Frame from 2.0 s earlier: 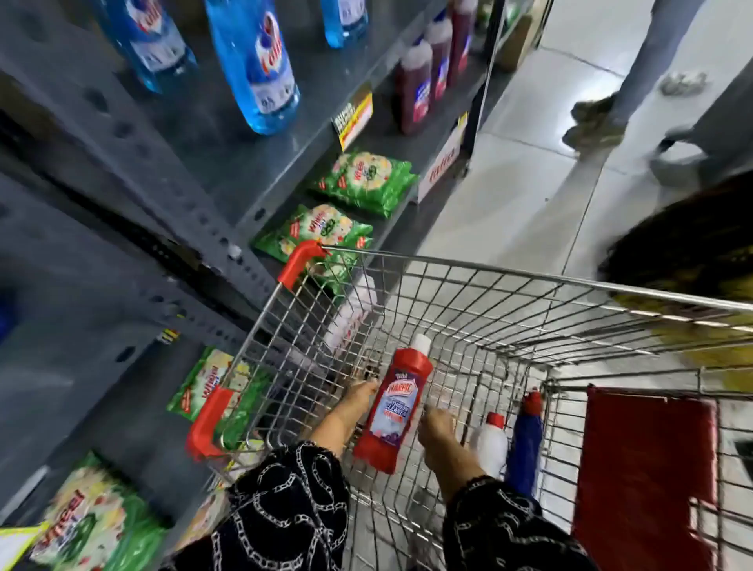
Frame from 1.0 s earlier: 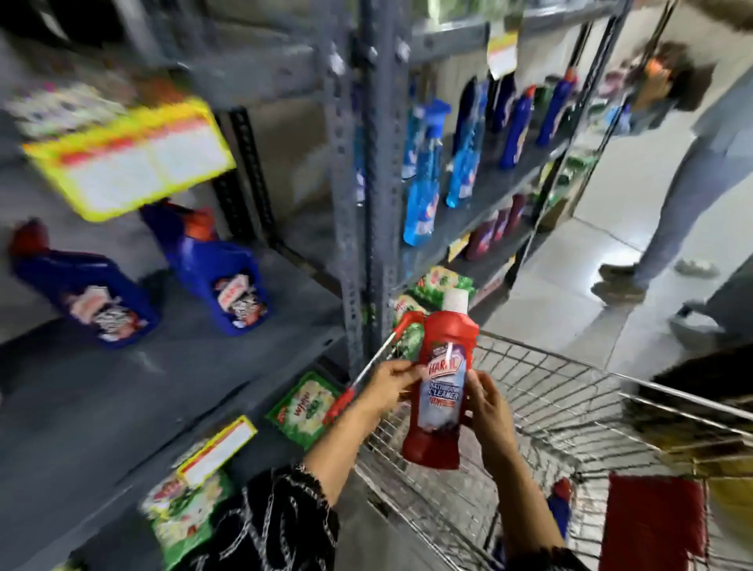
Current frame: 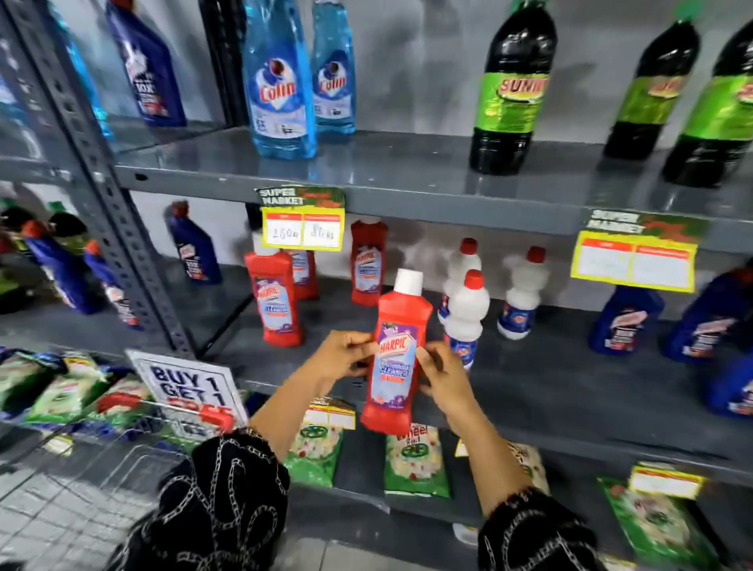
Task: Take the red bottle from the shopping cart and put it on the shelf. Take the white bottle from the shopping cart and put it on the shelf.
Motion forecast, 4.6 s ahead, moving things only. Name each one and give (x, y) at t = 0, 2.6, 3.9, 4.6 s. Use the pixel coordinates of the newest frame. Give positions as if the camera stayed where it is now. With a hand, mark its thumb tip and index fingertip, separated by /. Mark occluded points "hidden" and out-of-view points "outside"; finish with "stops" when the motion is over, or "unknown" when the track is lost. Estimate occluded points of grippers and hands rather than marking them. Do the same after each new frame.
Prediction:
red Harpic bottle with white cap: (395, 356) hidden hidden (434, 336)
white bottle with red cap and blue label: hidden outside outside (737, 470)
left hand: (380, 346)/(388, 343) outside outside (688, 492)/(676, 507)
right hand: (416, 351)/(419, 360) outside outside outside

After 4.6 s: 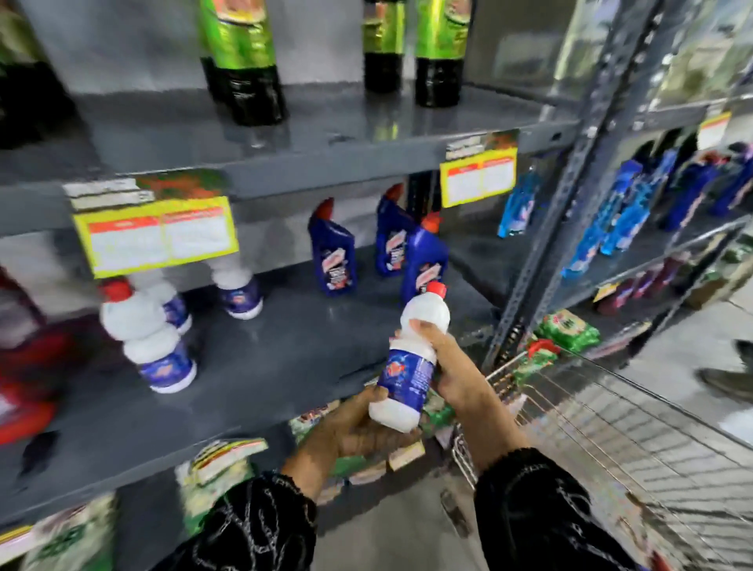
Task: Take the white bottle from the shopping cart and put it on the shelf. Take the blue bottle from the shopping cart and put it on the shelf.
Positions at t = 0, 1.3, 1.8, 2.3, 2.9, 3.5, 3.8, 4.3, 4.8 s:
white bottle with red cap and blue label: (412, 359) (259, 306) stops
blue Harpic bottle with red cap: outside outside outside outside (613, 567) (674, 536) (693, 498) (511, 364) (363, 287)
left hand: (381, 399)/(389, 410) (287, 362)/(286, 360) (533, 410)/(531, 412) (602, 525)/(588, 524) (595, 535)/(608, 548) (640, 565)/(648, 563) (654, 542)/(662, 531) (490, 424)/(497, 400) (371, 340)/(359, 318)
right hand: (409, 328)/(404, 330) (288, 326)/(301, 310) (576, 396)/(573, 400) outside (601, 544)/(608, 556) (696, 505)/(657, 498) (719, 453)/(671, 451) (521, 349)/(503, 349) (370, 317)/(377, 298)

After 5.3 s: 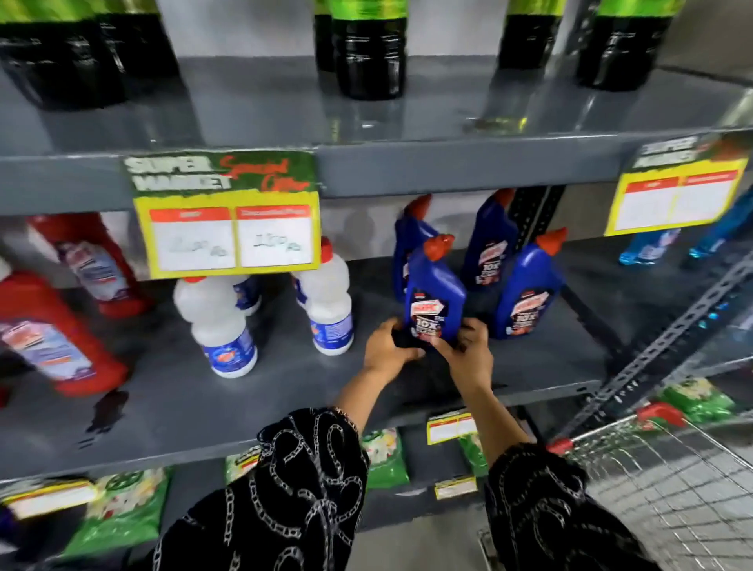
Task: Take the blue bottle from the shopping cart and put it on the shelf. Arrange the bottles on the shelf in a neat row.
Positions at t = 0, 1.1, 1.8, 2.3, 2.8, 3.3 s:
red Harpic bottle with white cap: (45, 336) (20, 331) (26, 328) (28, 330) (37, 331) (37, 331)
white bottle with red cap and blue label: (326, 300) (323, 302) (322, 302) (316, 303) (313, 309) (313, 309)
left hand: (423, 355)/(404, 326) (130, 379)/(60, 396) (128, 380)/(64, 394) (133, 384)/(61, 409) (357, 386)/(367, 377) (433, 335)/(420, 315)
right hand: (434, 344)/(457, 327) (296, 350)/(349, 315) (297, 358)/(346, 322) (294, 364)/(345, 316) (419, 369)/(456, 346) (434, 349)/(461, 317)

